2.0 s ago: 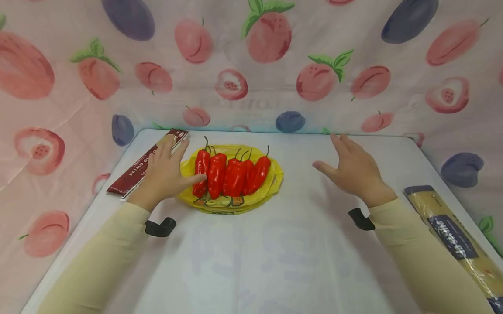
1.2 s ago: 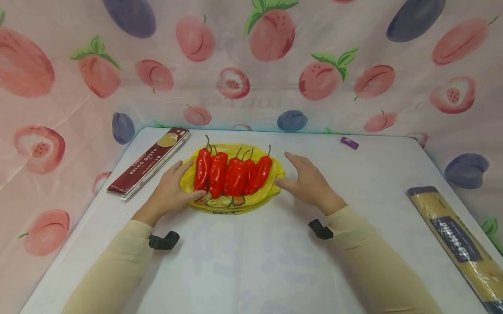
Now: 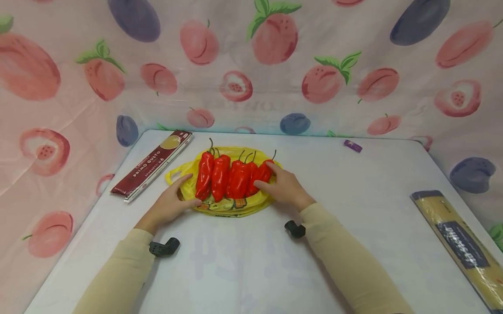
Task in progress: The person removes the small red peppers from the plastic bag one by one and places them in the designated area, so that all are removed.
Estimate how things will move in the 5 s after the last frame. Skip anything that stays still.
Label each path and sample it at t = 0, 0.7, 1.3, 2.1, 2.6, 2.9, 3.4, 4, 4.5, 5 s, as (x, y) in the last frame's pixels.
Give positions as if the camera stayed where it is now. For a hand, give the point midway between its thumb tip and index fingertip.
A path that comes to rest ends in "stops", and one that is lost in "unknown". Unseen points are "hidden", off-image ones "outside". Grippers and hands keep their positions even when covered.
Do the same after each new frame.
small red pepper: (263, 176) (263, 177) (266, 174) (297, 167) (331, 182) (339, 191) (361, 197) (377, 199) (379, 198) (383, 199)
right hand: (262, 172) (258, 174) (262, 173) (295, 165) (328, 180) (341, 189) (361, 195) (381, 197) (387, 200) (390, 199)

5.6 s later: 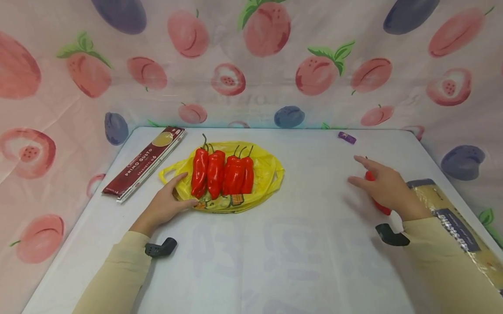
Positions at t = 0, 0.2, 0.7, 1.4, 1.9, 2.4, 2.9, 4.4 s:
small red pepper: (232, 174) (232, 174) (232, 174) (232, 174) (232, 175) (231, 174) (228, 171) (312, 170)
right hand: (351, 166) (319, 165) (265, 166) (239, 174) (234, 173) (226, 173) (225, 170) (311, 160)

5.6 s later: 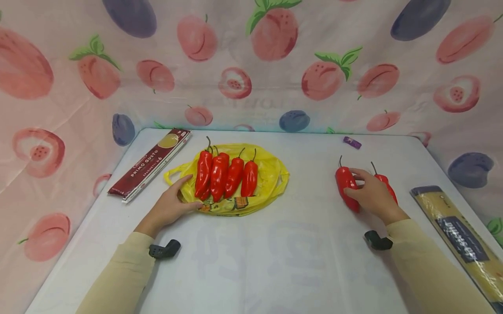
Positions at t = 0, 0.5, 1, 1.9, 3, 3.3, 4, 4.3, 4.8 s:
small red pepper: (387, 188) (387, 188) (387, 188) (384, 196) (368, 179) stops
small red pepper: (347, 188) (345, 181) stops
right hand: (348, 180) (347, 175) (347, 172) (378, 178) (368, 171) (366, 168) (368, 165) (362, 155) (315, 154)

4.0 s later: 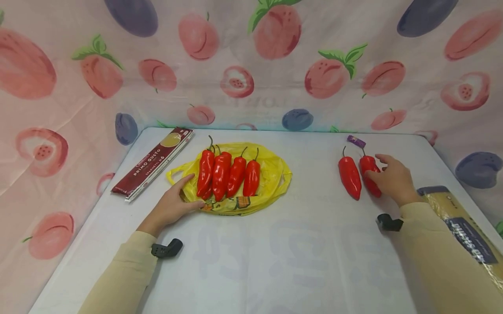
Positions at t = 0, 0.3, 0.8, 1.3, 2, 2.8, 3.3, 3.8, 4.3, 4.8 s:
small red pepper: (251, 178) (251, 178) (251, 178) (251, 178) (251, 178) (251, 177) (250, 175) (253, 172) (262, 162) (290, 156)
right hand: (373, 164) (366, 155) (318, 154) (279, 161) (255, 173) (248, 178) (244, 178) (247, 173) (257, 161) (287, 155)

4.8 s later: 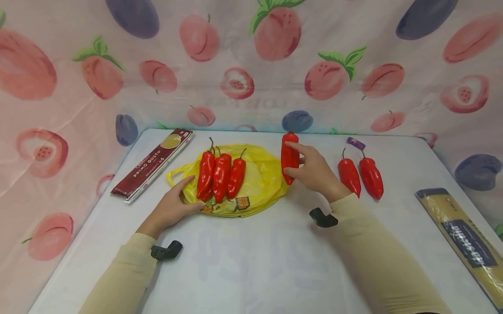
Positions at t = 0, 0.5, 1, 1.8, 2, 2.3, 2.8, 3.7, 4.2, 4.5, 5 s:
small red pepper: (290, 158) (320, 163) (325, 173) (325, 179) stops
right hand: (287, 157) (317, 161) (323, 170) (324, 176) (324, 176) (324, 174) (319, 159) (248, 170) (235, 178) (232, 177) (238, 177)

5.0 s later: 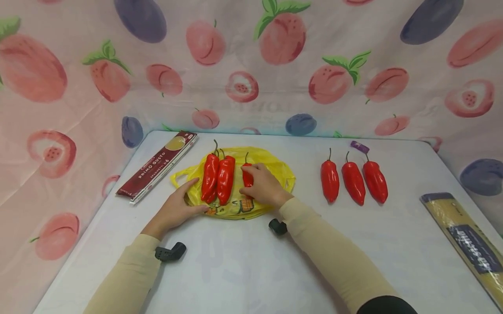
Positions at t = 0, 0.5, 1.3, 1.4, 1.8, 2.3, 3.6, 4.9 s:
small red pepper: (248, 177) (254, 177) (258, 175) (258, 173) (264, 161) (293, 157) (301, 178) (302, 179)
right hand: (242, 179) (249, 180) (254, 175) (255, 173) (263, 161) (290, 158) (299, 177) (301, 179)

